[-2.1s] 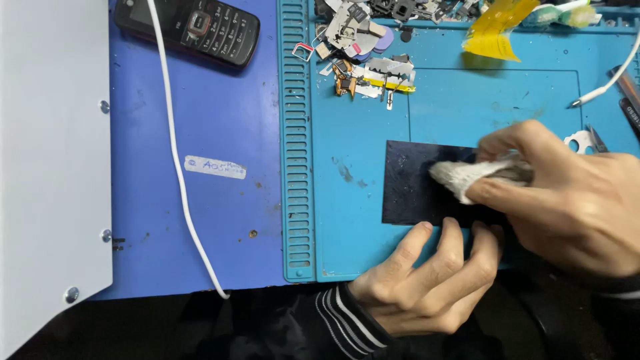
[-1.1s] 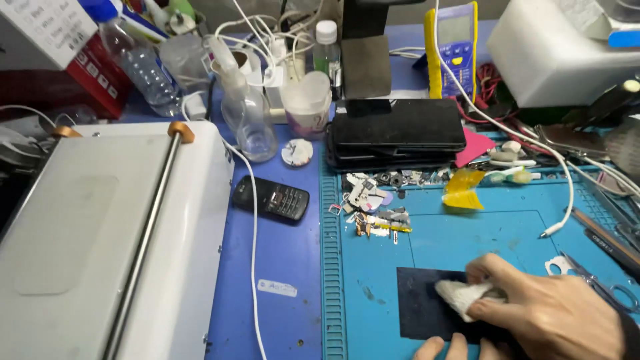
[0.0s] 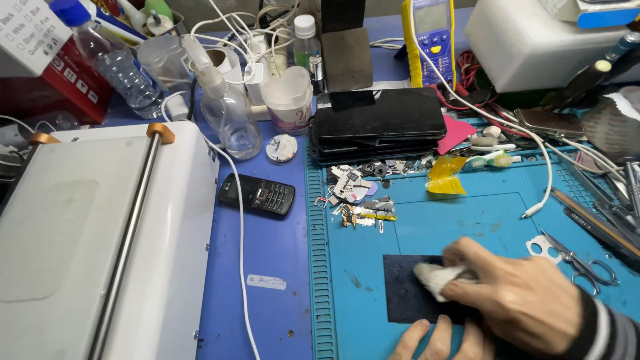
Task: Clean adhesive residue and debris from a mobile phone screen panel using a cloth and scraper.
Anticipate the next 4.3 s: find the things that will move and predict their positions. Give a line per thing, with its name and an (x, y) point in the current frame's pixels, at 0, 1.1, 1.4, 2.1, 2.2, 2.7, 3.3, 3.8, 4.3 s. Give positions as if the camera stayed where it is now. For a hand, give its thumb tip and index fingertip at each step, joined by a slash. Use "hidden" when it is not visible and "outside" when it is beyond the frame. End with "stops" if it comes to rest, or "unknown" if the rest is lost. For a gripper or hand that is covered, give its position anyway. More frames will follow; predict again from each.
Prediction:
white cleaning cloth: (437, 277) (466, 269) (461, 269) (438, 267) (454, 268) (437, 271) (459, 269) (445, 265) (436, 261)
left hand: (471, 330)/(490, 317) (461, 325)/(463, 309) stops
right hand: (487, 299)/(443, 284) (512, 288)/(475, 279) (484, 280)/(464, 274) (465, 273)/(445, 273) (496, 283)/(464, 275) (461, 275)/(446, 275) (486, 277)/(462, 274) (481, 277)/(455, 265) (477, 272)/(448, 265)

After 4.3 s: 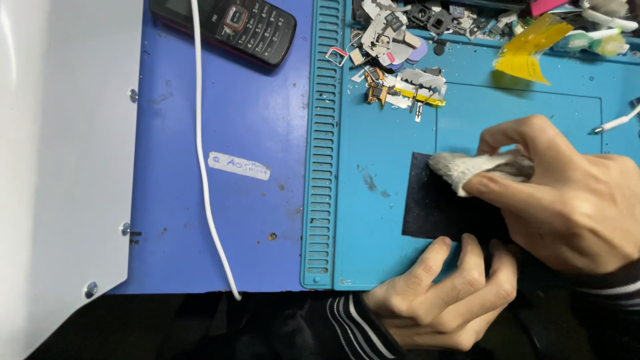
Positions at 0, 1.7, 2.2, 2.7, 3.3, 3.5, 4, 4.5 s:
white cleaning cloth: (463, 169) (474, 146) (442, 142) (457, 144) (455, 140) (476, 153) (451, 159) (438, 154)
right hand: (516, 191)/(483, 177) (534, 170)/(485, 157) (491, 173)/(452, 154) (515, 166)/(465, 153) (500, 163)/(466, 152) (528, 175)/(485, 166) (499, 175)/(457, 169) (475, 170)/(425, 147)

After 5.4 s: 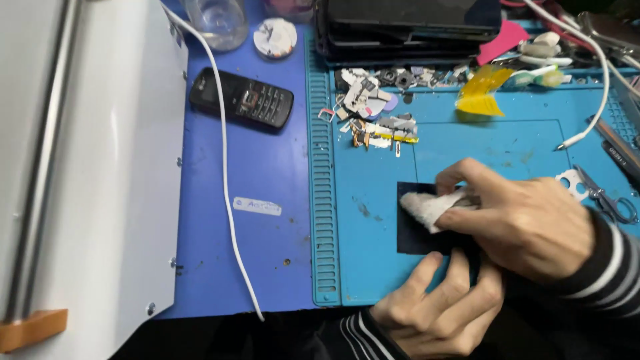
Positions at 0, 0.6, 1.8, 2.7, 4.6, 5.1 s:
white cleaning cloth: (430, 208) (441, 198) (431, 203) (422, 197) (417, 194) (416, 187)
left hand: (487, 284)/(494, 272) (472, 272)/(478, 256) (464, 274)/(471, 260) (459, 272)/(471, 260) unknown
right hand: (482, 221)/(437, 214) (483, 210)/(445, 204) (465, 215)/(442, 211) (451, 206)/(431, 203) (457, 221)/(427, 201) (444, 211)/(423, 197)

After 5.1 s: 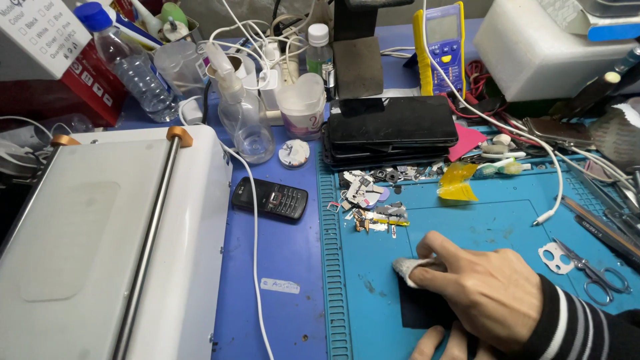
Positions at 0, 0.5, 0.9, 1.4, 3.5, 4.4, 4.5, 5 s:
white cleaning cloth: (409, 268) (408, 270) (423, 290) (418, 284) (420, 284) (401, 285) (397, 273) (395, 275)
right hand: (434, 287)/(416, 276) (441, 284)/(413, 278) (461, 300)/(434, 300) (455, 294)/(429, 295) (468, 304)/(439, 295) (435, 308)/(415, 298) (434, 292)/(401, 277) (434, 296)/(406, 286)

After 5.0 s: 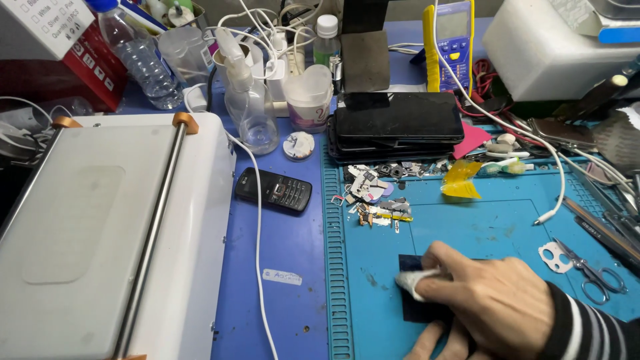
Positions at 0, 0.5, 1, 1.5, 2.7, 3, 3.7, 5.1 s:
right hand: (453, 304)/(424, 292) (467, 297)/(435, 289) (460, 294)/(435, 285) (455, 297)/(438, 291) (457, 296)/(431, 289) (445, 289)/(429, 285) stops

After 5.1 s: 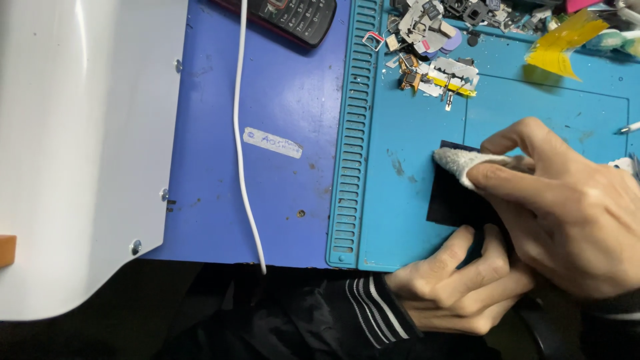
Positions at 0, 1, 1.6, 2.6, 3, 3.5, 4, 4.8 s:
white cleaning cloth: (464, 164) (461, 170) (480, 185) (483, 183) (463, 166) (473, 172) (479, 171) hidden
left hand: (509, 259)/(522, 247) (509, 261)/(519, 246) (502, 249)/(521, 241) (507, 253)/(522, 240) (509, 257)/(520, 246) (510, 256)/(521, 244) (510, 254)/(521, 241) (541, 265)/(558, 240)
right hand: (498, 189)/(473, 179) (496, 192)/(473, 184) (506, 208)/(488, 200) (517, 210)/(494, 197) (506, 186)/(479, 179) (507, 194)/(487, 183) (514, 193)/(490, 186) unknown

